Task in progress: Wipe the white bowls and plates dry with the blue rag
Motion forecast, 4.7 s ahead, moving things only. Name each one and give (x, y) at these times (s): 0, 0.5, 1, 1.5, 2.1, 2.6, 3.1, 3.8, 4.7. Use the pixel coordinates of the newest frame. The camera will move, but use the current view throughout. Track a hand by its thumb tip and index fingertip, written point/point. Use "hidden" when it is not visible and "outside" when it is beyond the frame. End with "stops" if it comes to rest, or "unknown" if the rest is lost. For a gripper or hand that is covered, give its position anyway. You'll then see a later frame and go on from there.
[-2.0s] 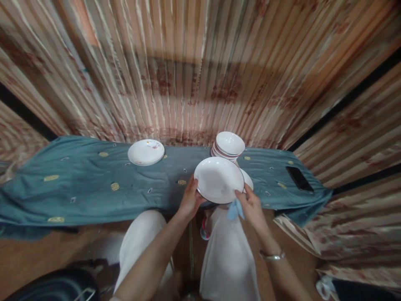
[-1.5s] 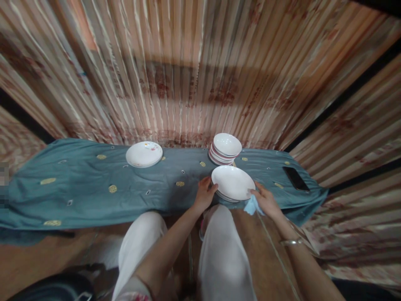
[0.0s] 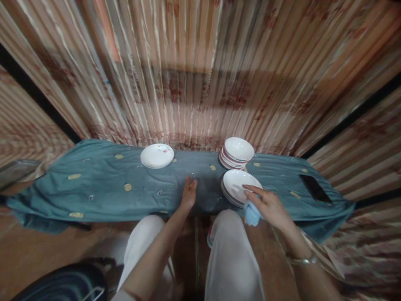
light blue rag: (252, 213) (178, 191) (176, 188) (175, 186) (198, 187) (189, 191) (169, 186) (188, 179) (175, 180)
small white floral plate: (157, 155) (157, 155) (159, 159) (162, 164) (180, 184) (180, 185) (184, 182) (182, 187) (185, 187)
left hand: (196, 180)/(192, 176) (162, 178)/(165, 175) (160, 178)/(162, 175) (154, 174)/(158, 172) (169, 185)/(166, 176) (161, 178)/(166, 173) (164, 178)/(170, 172) (166, 180)/(170, 175) (167, 180)/(171, 174)
right hand: (246, 192)/(240, 188) (175, 179)/(173, 168) unknown

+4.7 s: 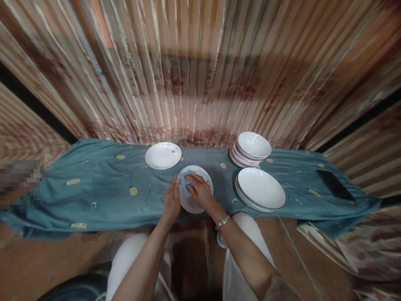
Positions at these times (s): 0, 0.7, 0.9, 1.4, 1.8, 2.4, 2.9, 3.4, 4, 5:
light blue rag: (185, 181) (187, 199) (184, 198) (187, 174) (200, 175) (203, 184) (183, 172) (181, 194) (197, 203) (179, 187)
right hand: (187, 185)/(183, 178) (189, 203)/(186, 200) (186, 199)/(180, 194) (189, 176)/(186, 170) (202, 175)/(200, 171) (204, 183)/(205, 183) (185, 171)/(185, 173) (182, 192)/(177, 193) (202, 206)/(194, 206) (181, 196)/(172, 186)

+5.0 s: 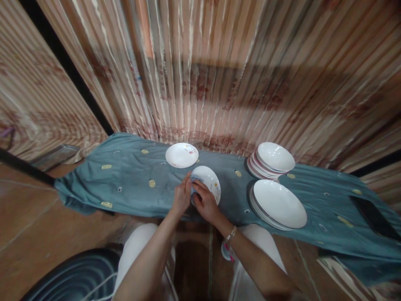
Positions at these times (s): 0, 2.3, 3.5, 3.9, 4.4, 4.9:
light blue rag: (194, 186) hidden hidden (212, 173) (217, 168) (226, 171)
small white floral plate: (206, 186) (216, 185) (213, 182) (213, 183) (214, 183) (210, 179)
left hand: (190, 179)/(193, 173) (211, 180)/(204, 187) (198, 177)/(200, 179) (206, 181)/(205, 181) (208, 179)/(207, 180) (194, 175)/(198, 176)

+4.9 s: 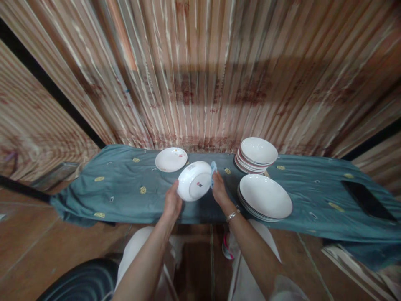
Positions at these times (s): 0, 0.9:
light blue rag: (214, 171) (210, 159)
right hand: (213, 171)/(209, 168) (212, 162)/(209, 166)

